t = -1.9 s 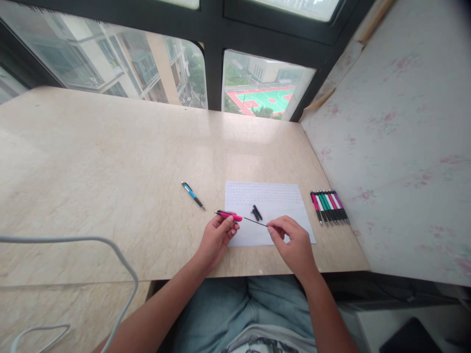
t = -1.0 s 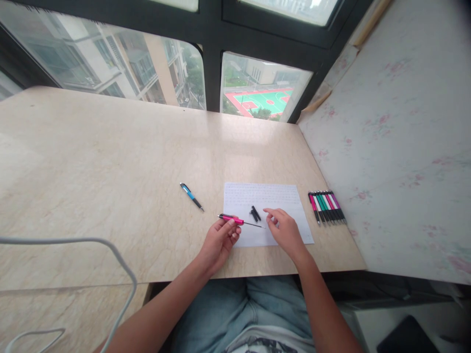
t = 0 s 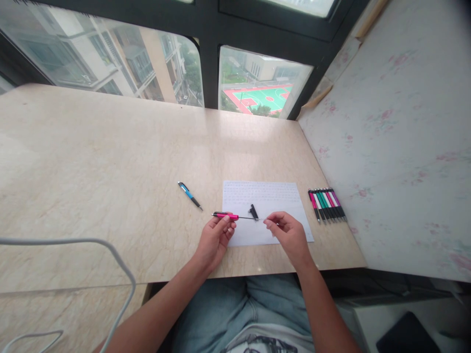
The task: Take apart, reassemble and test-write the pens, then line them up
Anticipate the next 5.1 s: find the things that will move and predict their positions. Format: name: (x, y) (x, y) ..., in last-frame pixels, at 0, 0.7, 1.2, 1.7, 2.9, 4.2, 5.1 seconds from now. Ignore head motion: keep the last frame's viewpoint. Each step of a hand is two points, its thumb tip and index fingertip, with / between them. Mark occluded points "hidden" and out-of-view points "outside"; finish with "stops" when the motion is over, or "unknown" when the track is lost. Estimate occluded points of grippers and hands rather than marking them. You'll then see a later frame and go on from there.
pink pen: (226, 216) (228, 217) (227, 216) (226, 216) (221, 214) (234, 223) (234, 222)
black lower pen barrel: (254, 211) (254, 211) (254, 211) (254, 211) (270, 219) (253, 228) (252, 226)
left hand: (231, 218)/(231, 217) (233, 220)/(232, 216) (232, 219)/(232, 217) (231, 218)/(231, 218) (226, 216)/(225, 214) (240, 224)/(239, 222) (239, 224)/(237, 221)
right hand: (267, 222)/(268, 221) (260, 224)/(260, 223) (258, 228)/(257, 218) (261, 218)/(256, 207) (275, 224)/(270, 221) (260, 222)/(255, 231) (258, 229)/(257, 231)

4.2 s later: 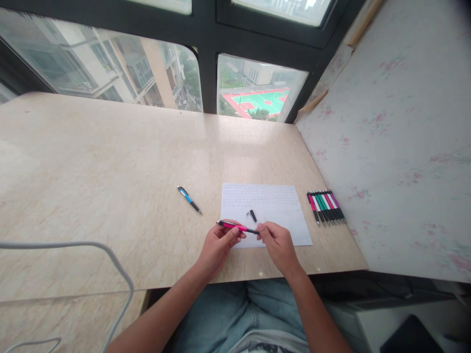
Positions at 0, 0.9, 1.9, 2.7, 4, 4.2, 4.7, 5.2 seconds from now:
pink pen: (233, 227) (233, 226) (234, 228) (234, 226) (223, 218) (225, 219) (234, 224) (231, 221)
black lower pen barrel: (252, 231) (251, 230) (252, 232) (253, 232) (240, 220) (242, 221) hidden hidden
black rubber grip sleeve: (253, 216) (253, 216) (253, 216) (253, 216) (261, 225) (258, 224) (249, 227) (246, 222)
left hand: (239, 228)/(239, 226) (238, 228)/(236, 225) (241, 230)/(239, 227) (239, 228)/(238, 225) (226, 218)/(225, 218) (229, 219)/(227, 218) (235, 224)/(234, 223) (230, 222)/(229, 220)
right hand: (259, 226)/(254, 235) (257, 232)/(256, 235) (259, 228)/(260, 244) (259, 224)/(256, 240) (266, 226)/(265, 225) (264, 226)/(262, 225) (255, 228)/(254, 228) (251, 218)/(247, 213)

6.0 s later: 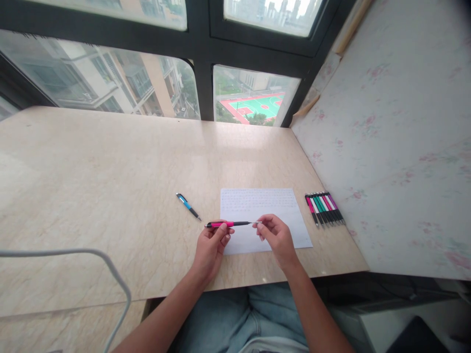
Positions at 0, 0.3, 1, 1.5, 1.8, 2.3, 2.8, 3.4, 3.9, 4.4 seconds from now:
pink pen: (227, 225) (229, 226) (235, 230) (233, 230) (233, 230) (233, 231) (256, 228) (277, 216) stops
black rubber grip sleeve: (241, 224) (243, 224) (250, 232) (248, 233) (248, 233) (247, 238) (251, 242) (268, 225) stops
left hand: (226, 226)/(224, 223) (228, 226)/(227, 224) (235, 232)/(234, 229) (234, 229)/(232, 228) (234, 231)/(234, 229) (233, 231)/(233, 228) (239, 234)/(242, 231) (238, 238)/(242, 236) stops
right hand: (259, 225)/(259, 224) (254, 226)/(255, 224) (258, 226)/(255, 227) (256, 230)/(260, 249) (257, 230)/(258, 245) (253, 234)/(248, 240) (251, 241)/(247, 239) (271, 223)/(284, 202) (275, 222)/(294, 201) (273, 224)/(295, 200)

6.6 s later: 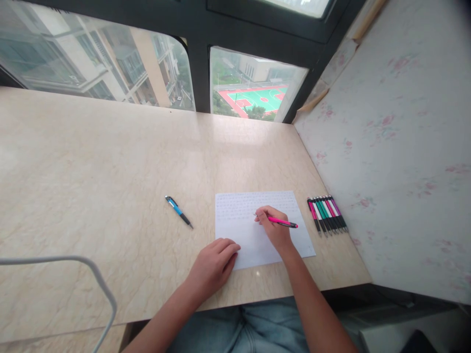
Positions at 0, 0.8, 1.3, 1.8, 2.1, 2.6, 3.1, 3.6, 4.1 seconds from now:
right hand: (259, 210)/(258, 219) (258, 211)/(261, 224) (258, 210)/(263, 223) (259, 210)/(263, 224) (260, 209)/(266, 224) (260, 210)/(264, 224) (260, 209)/(264, 224) (260, 210)/(266, 224) (270, 206)/(268, 217)

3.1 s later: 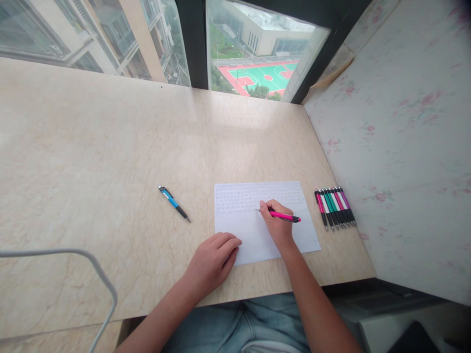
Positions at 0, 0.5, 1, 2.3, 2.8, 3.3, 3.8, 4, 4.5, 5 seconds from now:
pink pen: (281, 216) (281, 216) (291, 213) (275, 224) (274, 220) (320, 208) stops
black rubber grip sleeve: hidden hidden (272, 207) (278, 235) hidden hidden hidden hidden hidden hidden
right hand: (263, 203)/(267, 218) (264, 204)/(269, 219) (274, 199)/(272, 210) (283, 223)/(281, 217) (279, 227)/(279, 229) (319, 212)/(320, 214) (321, 213)/(322, 215) stops

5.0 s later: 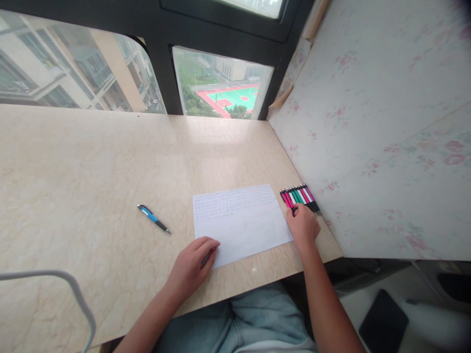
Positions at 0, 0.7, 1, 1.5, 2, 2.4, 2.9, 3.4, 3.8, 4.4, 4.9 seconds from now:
blue pen: (154, 219) (154, 219) (154, 219) (154, 219) (154, 219) (154, 219) (149, 220) (189, 224) (201, 246) (201, 249) (199, 245)
left hand: (214, 252)/(219, 250) (215, 252)/(220, 250) (214, 252)/(219, 250) (214, 252)/(219, 249) (214, 252)/(220, 250) (210, 255)/(220, 251) (207, 261)/(216, 243) (209, 255)/(218, 249) (204, 246)/(211, 241) (210, 249)/(211, 246) (206, 245)/(207, 243)
right hand: (292, 210)/(294, 209) (293, 209)/(296, 208) (292, 209)/(295, 207) (291, 208)/(292, 209) (291, 208)/(293, 209) (272, 209)/(272, 208) (166, 231)/(168, 227) (213, 216)/(210, 214) (230, 248)/(227, 244) (231, 239)/(232, 260) (229, 242)/(227, 243)

